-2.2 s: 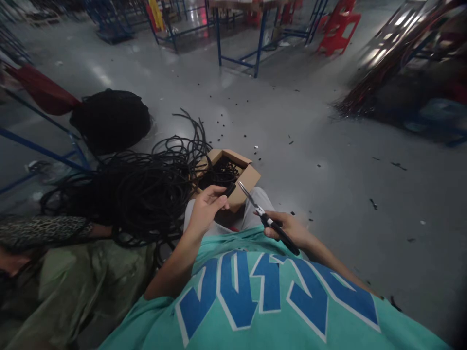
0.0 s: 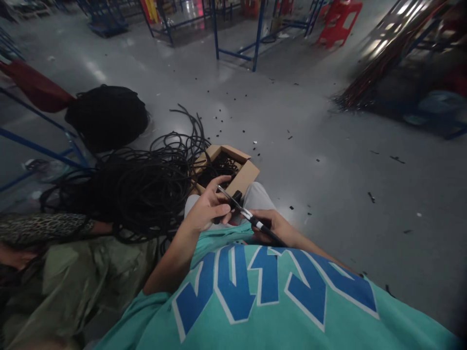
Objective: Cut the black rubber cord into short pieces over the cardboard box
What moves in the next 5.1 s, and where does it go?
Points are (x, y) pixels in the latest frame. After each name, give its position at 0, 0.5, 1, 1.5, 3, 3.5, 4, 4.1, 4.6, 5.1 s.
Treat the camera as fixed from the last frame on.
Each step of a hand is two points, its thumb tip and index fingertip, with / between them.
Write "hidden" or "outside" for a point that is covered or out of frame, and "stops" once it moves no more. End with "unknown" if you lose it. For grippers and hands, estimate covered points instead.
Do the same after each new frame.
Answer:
black-handled scissors: (254, 221) (253, 225) (264, 206) (272, 206) (256, 211) (257, 212) (258, 212) (257, 212) (257, 213) (254, 224)
black rubber cord: (234, 200) (226, 209) (208, 173) (206, 155) (237, 189) (238, 192) (240, 193) (240, 193) (239, 195) (230, 205)
left hand: (231, 209)/(230, 182) (228, 224)/(239, 206) (214, 184)/(216, 167) (208, 148)/(207, 140) (233, 195)/(230, 190) (234, 196)/(232, 193) (238, 201)/(235, 197) (238, 202)/(233, 200) (236, 203)/(231, 195) (229, 223)/(240, 205)
right hand: (250, 238)/(237, 222) (249, 246)/(239, 233) (259, 226)/(253, 213) (265, 222)/(259, 211) (260, 227)/(243, 202) (259, 228)/(244, 200) (260, 228)/(243, 203) (260, 228)/(242, 206) (263, 229)/(242, 210) (251, 241)/(237, 231)

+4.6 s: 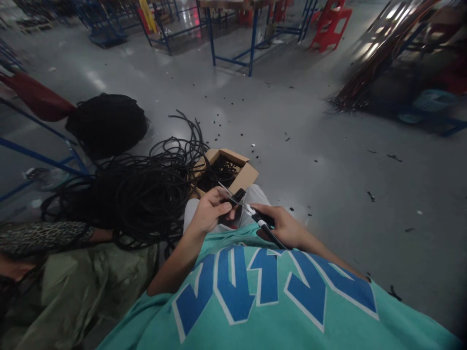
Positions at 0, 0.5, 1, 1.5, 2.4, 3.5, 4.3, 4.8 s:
black-handled scissors: (255, 216) (252, 226) (252, 226) (256, 224) stops
black rubber cord: (236, 198) (227, 208) (228, 208) (232, 209) (234, 210) (232, 203) (234, 203) (233, 207)
left hand: (233, 206)/(229, 198) (227, 226)/(237, 208) (225, 228)/(237, 207) (231, 212)/(243, 202) (235, 205)/(245, 202) (238, 196)/(242, 191) (237, 202)/(239, 192) (238, 201)/(243, 197)
right hand: (261, 231)/(240, 213) (249, 244)/(236, 234) (247, 247)/(239, 238) (257, 246)/(242, 230) (259, 245)/(241, 227) (257, 244)/(244, 226) (254, 240)/(244, 228) (259, 244)/(247, 230)

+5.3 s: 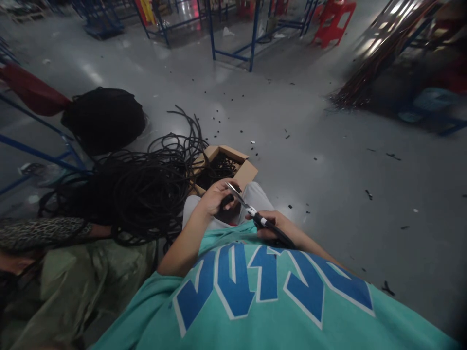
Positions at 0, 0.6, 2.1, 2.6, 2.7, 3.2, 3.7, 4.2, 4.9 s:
black-handled scissors: (257, 217) (262, 209) (247, 210) (250, 207) (252, 209) (258, 210) (250, 221) (247, 223) (260, 209)
black rubber cord: (228, 198) (215, 170) (228, 194) (229, 195) (232, 195) (243, 194) (224, 208) (221, 209) (212, 156)
left hand: (234, 190)/(237, 186) (215, 153)/(219, 162) (229, 197)/(225, 196) (234, 204)/(231, 193) (235, 200)/(233, 194) (240, 199)/(242, 195) (225, 217)/(237, 190) (222, 225)/(234, 208) (219, 150)/(211, 138)
right hand: (257, 236)/(246, 224) (261, 227)/(253, 214) (244, 225)/(236, 204) (245, 223)/(241, 205) (247, 224)/(243, 207) (253, 223)/(251, 210) (246, 239)/(243, 226) (244, 242)/(241, 234) (253, 226)/(253, 215)

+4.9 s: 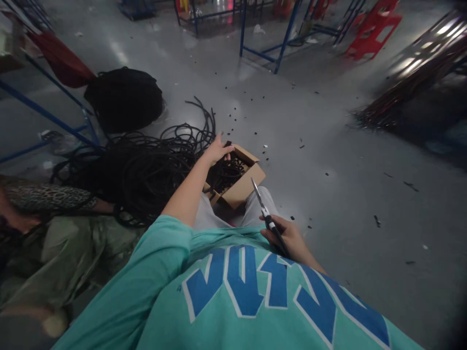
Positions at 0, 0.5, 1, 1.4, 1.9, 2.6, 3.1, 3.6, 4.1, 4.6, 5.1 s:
black-handled scissors: (268, 217) (267, 213) (259, 214) (261, 217) (256, 229) (260, 227) (260, 232) (262, 229) (263, 227) (267, 220) (269, 220)
black rubber cord: (225, 154) (229, 174) (244, 191) (246, 195) (234, 209) (239, 207) (235, 207) (236, 207) (240, 213) (222, 189) (220, 161)
left hand: (234, 149)/(228, 135) (233, 175)/(233, 168) (245, 197)/(236, 193) (247, 201)/(239, 197) (231, 220)/(245, 208) (242, 219)/(253, 208) (233, 224)/(248, 212) (241, 214)/(251, 205) (247, 219)/(253, 211) (239, 183)/(240, 175) (228, 153)/(227, 153)
right hand: (259, 233)/(258, 221) (259, 228)/(258, 217) (257, 231)/(250, 205) (260, 231)/(250, 210) (253, 246)/(242, 235) (258, 247)/(247, 229) (256, 252)/(245, 237) (259, 246)/(249, 230) (261, 247)/(249, 230) (263, 236)/(255, 223) (266, 236)/(259, 224)

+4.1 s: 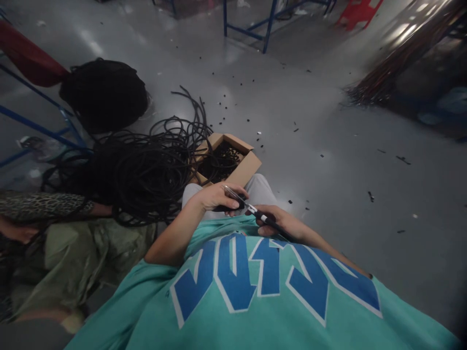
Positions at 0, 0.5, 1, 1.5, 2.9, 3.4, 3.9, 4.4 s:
black-handled scissors: (258, 213) (262, 205) (264, 205) (260, 197) (252, 206) (251, 214) (254, 217) (258, 214)
black rubber cord: (233, 201) (215, 180) (211, 151) (229, 174) (238, 190) (229, 197) stops
left hand: (241, 207)/(247, 199) (231, 172)/(232, 164) (218, 142)/(217, 143) (231, 178)/(228, 172) (237, 196)/(232, 187) (229, 211)/(241, 196) (229, 214)/(235, 195) (235, 211)/(239, 194)
right hand: (257, 232)/(245, 218) (259, 222)/(250, 210) (262, 221)/(255, 210) (257, 212)/(250, 200) (258, 222)/(240, 202) (247, 233)/(235, 220) (250, 235)/(238, 222) (260, 235)/(243, 218)

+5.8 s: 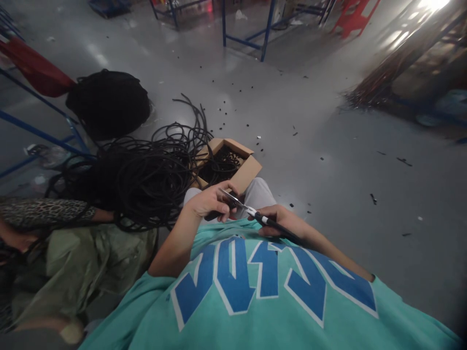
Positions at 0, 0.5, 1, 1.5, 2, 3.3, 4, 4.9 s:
black-handled scissors: (258, 215) (266, 206) (269, 201) (263, 205) (256, 206) (251, 223) (254, 223) (261, 220)
black rubber cord: (226, 201) (216, 151) (224, 170) (234, 178) (241, 185) (228, 206) (225, 205) (231, 204)
left hand: (230, 211)/(235, 195) (224, 142)/(218, 137) (228, 172)/(226, 165) (235, 184)/(229, 182) (240, 192)/(234, 189) (224, 222)/(243, 194) (225, 224)/(239, 205) (237, 220)/(250, 199)
right hand: (258, 235)/(246, 224) (265, 227)/(257, 214) (265, 217)/(258, 204) (256, 219)/(252, 197) (251, 221)/(245, 197) (249, 241)/(234, 225) (250, 243)/(238, 233) (263, 240)/(245, 224)

